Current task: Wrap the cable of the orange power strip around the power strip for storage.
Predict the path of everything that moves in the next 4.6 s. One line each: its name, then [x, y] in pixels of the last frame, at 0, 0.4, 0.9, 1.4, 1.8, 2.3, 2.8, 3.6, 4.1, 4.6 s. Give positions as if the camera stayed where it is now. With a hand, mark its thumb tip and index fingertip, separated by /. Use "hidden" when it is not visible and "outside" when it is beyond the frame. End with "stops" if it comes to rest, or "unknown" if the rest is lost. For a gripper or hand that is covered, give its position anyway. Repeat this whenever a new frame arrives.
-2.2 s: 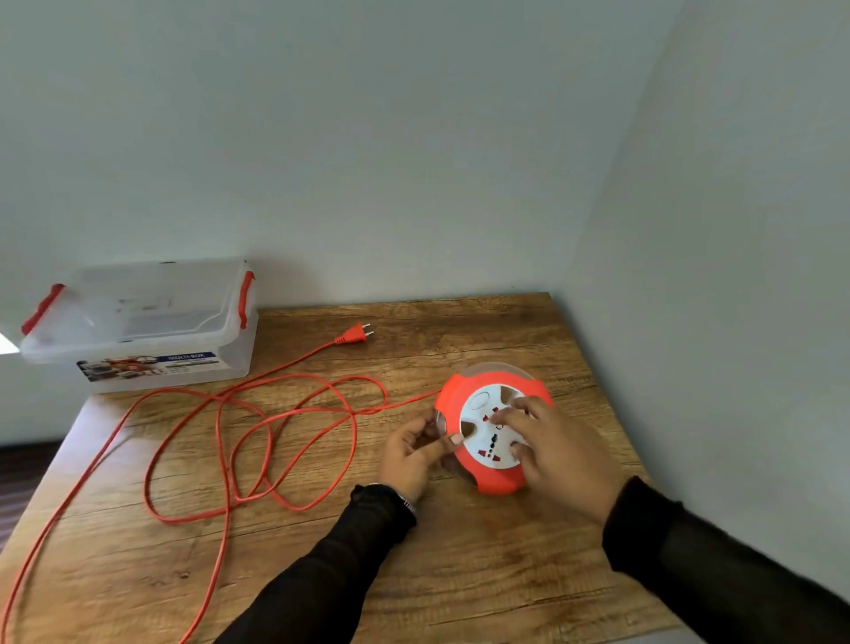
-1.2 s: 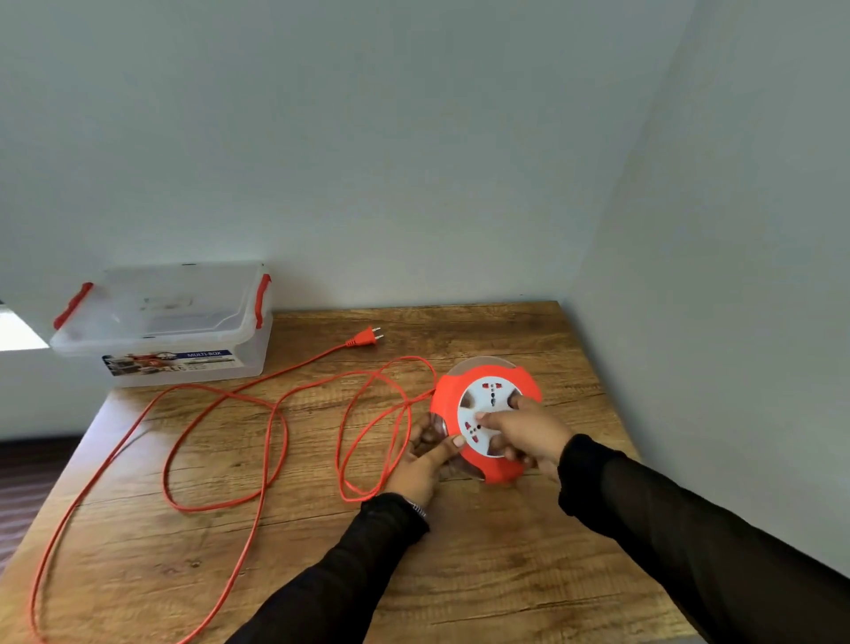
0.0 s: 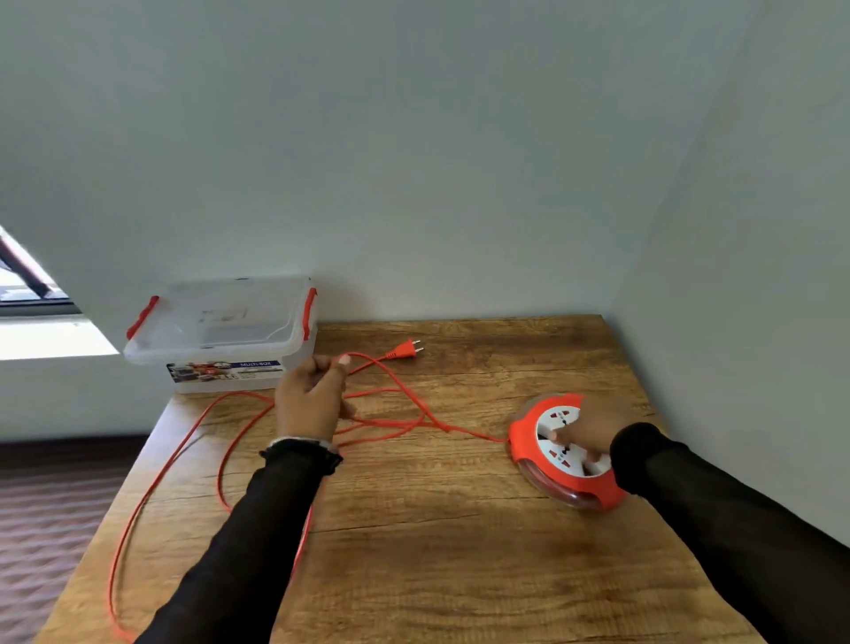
orange and white round power strip reel: [568, 447] [574, 454] [574, 454] [574, 454] [574, 454] [574, 454] [574, 454] [580, 450] [545, 457] [540, 457]
orange power cable with plug: [332, 412] [365, 425] [395, 423] [349, 447] [373, 461] [286, 433] [323, 438] [310, 424] [289, 419] [289, 419]
left hand: [344, 357]/[345, 370] [381, 370]/[387, 385] [421, 430]/[413, 440] [320, 443]/[303, 449] [345, 338]/[314, 379] [232, 306]/[212, 336] [314, 446]/[312, 426] [456, 435]/[433, 451] [513, 474]/[482, 448] [518, 467]/[505, 461]
right hand: [547, 432]/[573, 439] [443, 449]/[433, 431] [461, 415]/[483, 415] [462, 366]/[468, 360] [458, 438]/[465, 451] [402, 463]/[394, 438] [441, 452]/[437, 448] [577, 472]/[555, 398] [563, 455]/[573, 437] [542, 472]/[508, 454]

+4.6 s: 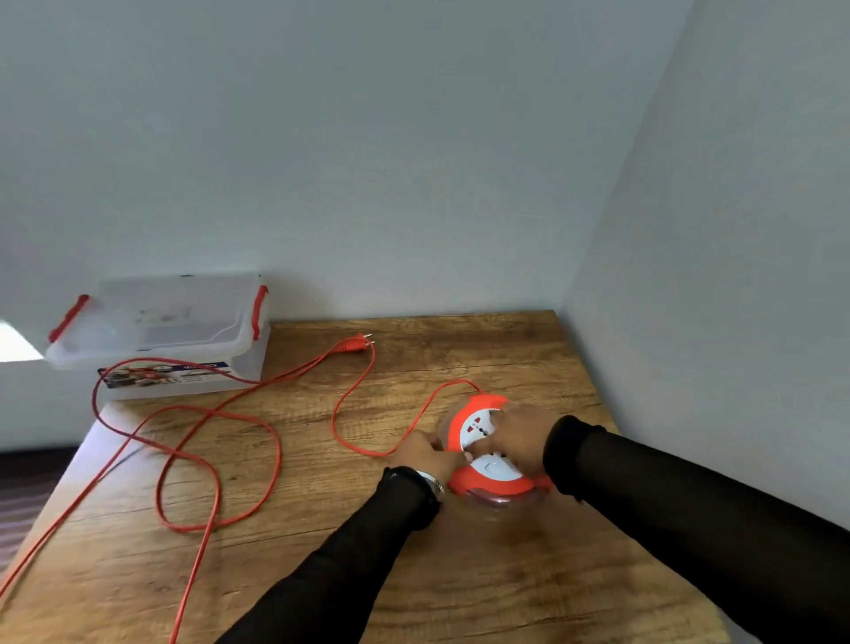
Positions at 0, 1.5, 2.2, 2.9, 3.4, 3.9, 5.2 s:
orange and white round power strip reel: [491, 450] [469, 400] [468, 404] [477, 402] [469, 405] stops
orange power cable with plug: [232, 418] [229, 410] [221, 412] [231, 415] [226, 412] [231, 413] [260, 422]
left hand: [473, 460]/[460, 455] [453, 435]/[447, 413] [452, 438]/[446, 416] [441, 441]/[441, 422] [454, 439]/[444, 420] [455, 440]/[447, 419] [448, 444]/[444, 424]
right hand: [496, 464]/[463, 448] [500, 436]/[462, 391] [480, 430]/[440, 398] [453, 411]/[468, 412] [485, 424]/[486, 404] [503, 424]/[449, 424] [458, 423]/[489, 399]

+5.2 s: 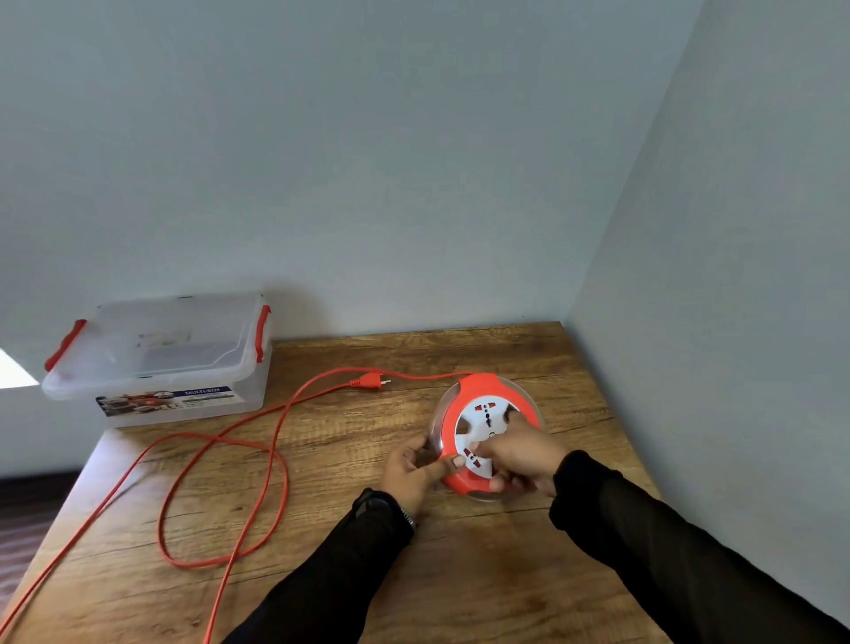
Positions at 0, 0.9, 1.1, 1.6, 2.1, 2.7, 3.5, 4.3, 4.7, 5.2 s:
orange and white round power strip reel: [486, 434] [493, 439] [488, 437] [481, 424] [484, 430] [485, 436] [484, 436] [469, 408] [459, 425] [458, 424]
orange power cable with plug: [266, 449] [274, 453] [269, 450] [266, 446] [269, 447] [266, 447] [267, 446] [281, 459] [282, 454] [289, 446]
left hand: [460, 466]/[456, 444] [469, 470]/[460, 448] [466, 470]/[458, 449] [464, 464]/[455, 440] [463, 461]/[451, 439] [462, 465]/[456, 441] [464, 465]/[458, 444] [451, 451]/[435, 432] [435, 443]/[429, 426] [430, 452]/[431, 420]
right hand: [470, 444]/[500, 417] [515, 451]/[467, 457] [501, 451]/[457, 434] [462, 421]/[489, 393] [497, 434]/[499, 443] [508, 453]/[463, 452] [483, 455]/[460, 408] [462, 419]/[457, 423] [485, 453]/[437, 420] [467, 448]/[432, 411]

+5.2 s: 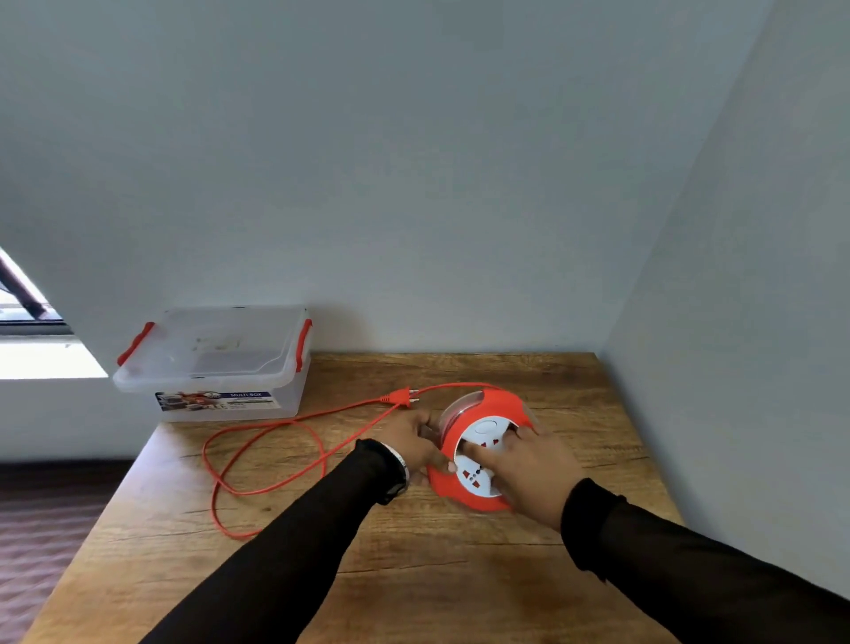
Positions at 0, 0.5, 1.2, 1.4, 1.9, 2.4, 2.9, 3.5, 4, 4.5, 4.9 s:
orange and white round power strip reel: [482, 449] [473, 441] [459, 448] [460, 464] [458, 471] [458, 447] [459, 446] [455, 473] [464, 466] [471, 451] [476, 442]
orange power cable with plug: [319, 454] [324, 467] [330, 416] [344, 411] [343, 410] [326, 413] [319, 415] [308, 414] [315, 411] [327, 435] [331, 434]
left hand: [452, 474]/[456, 442] [467, 502]/[443, 468] [439, 481]/[426, 463] [428, 476]/[435, 456] [432, 469]/[439, 446] [441, 489]/[415, 466] [451, 499]/[421, 481] [431, 473]/[432, 451] [439, 491]/[426, 460] [462, 500]/[434, 483] [469, 496]/[440, 473]
right hand: [490, 474]/[457, 433] [449, 450]/[477, 412] [477, 473]/[483, 436] [490, 488]/[440, 464] [458, 493]/[438, 439] [439, 458]/[463, 417] [463, 432]/[462, 451] [478, 498]/[438, 466] [473, 490]/[441, 449] [454, 473]/[468, 424] [469, 428]/[487, 434]

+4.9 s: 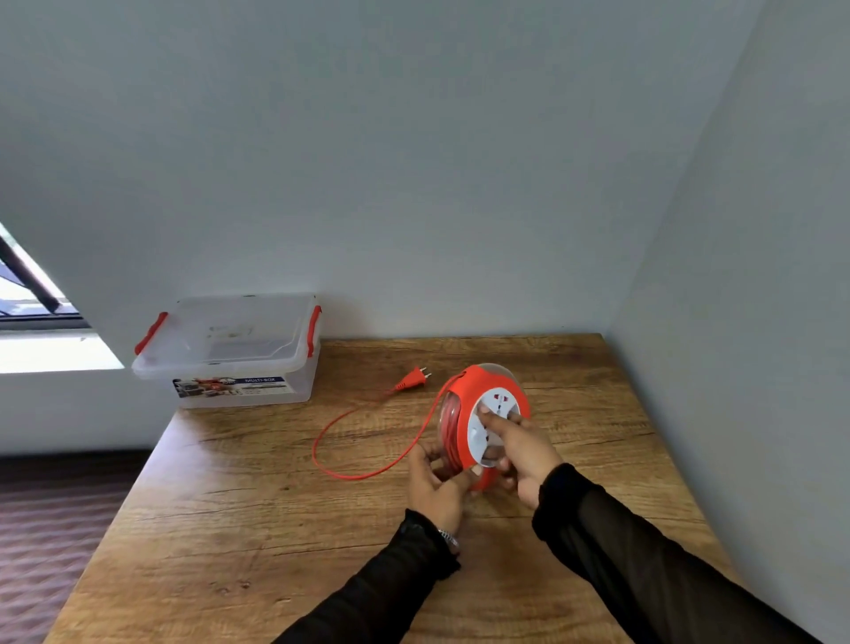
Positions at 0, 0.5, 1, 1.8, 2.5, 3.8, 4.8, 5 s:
orange and white round power strip reel: [486, 420] [474, 454] [475, 462] [491, 445] [494, 439] [482, 482] [509, 443] [510, 441]
orange power cable with plug: [345, 414] [345, 379] [349, 377] [379, 389] [413, 374] [446, 365] [453, 382] [459, 380]
left hand: [481, 471]/[452, 450] [445, 456]/[448, 440] [448, 459]/[448, 441] [465, 448]/[457, 440] [469, 437]/[461, 436] [457, 452]/[459, 438] [492, 448]/[480, 430] [497, 447]/[486, 429]
right hand: [480, 406]/[496, 413] [514, 480]/[469, 457] [493, 477]/[448, 457] [489, 458]/[467, 411] [486, 421]/[510, 412] [496, 482]/[453, 480] [494, 445]/[509, 402] [496, 442]/[516, 403]

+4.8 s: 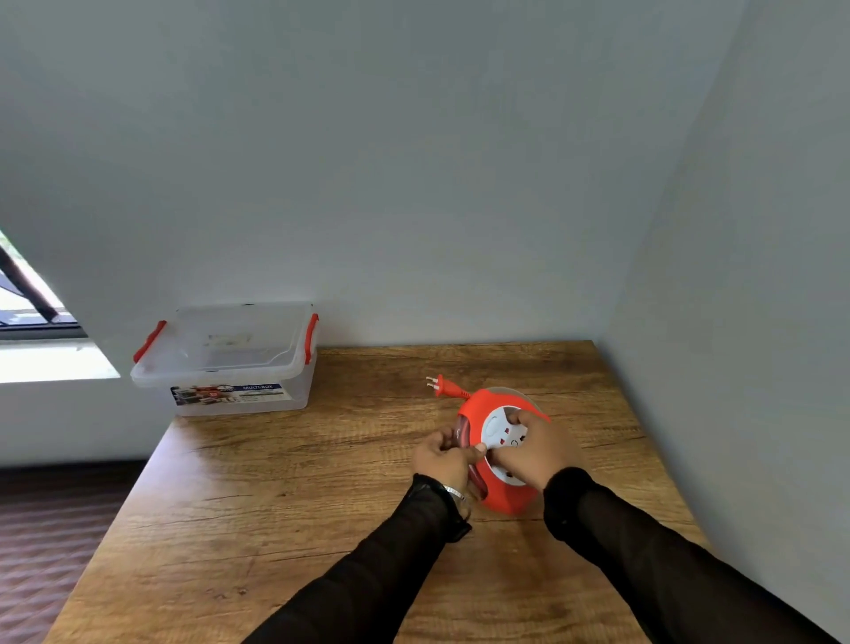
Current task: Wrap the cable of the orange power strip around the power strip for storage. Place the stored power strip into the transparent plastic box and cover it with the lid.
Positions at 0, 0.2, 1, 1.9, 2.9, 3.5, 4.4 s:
orange and white round power strip reel: [503, 447] [504, 445] [527, 446] [537, 445] stops
orange power cable with plug: [449, 388] [454, 386] [477, 430] [462, 428] [462, 428] [462, 428] hidden
transparent plastic box with red handles: [235, 378] [235, 378] [235, 378] [243, 385] [304, 472] [309, 471] [298, 448]
transparent plastic lid: [227, 341] [227, 341] [227, 341] [246, 349] [289, 447] [277, 440] [654, 473]
left hand: [487, 452]/[475, 434] [492, 450]/[480, 433] [492, 444]/[488, 434] [197, 327]/[177, 328] [225, 422]/[224, 442] [223, 426]/[218, 445] [500, 414]/[494, 399]
right hand: [489, 448]/[503, 407] [491, 446]/[510, 408] [529, 425]/[523, 427] [299, 338]/[312, 324] [396, 401]/[402, 375] [272, 370]/[279, 379] [619, 520]/[602, 485]

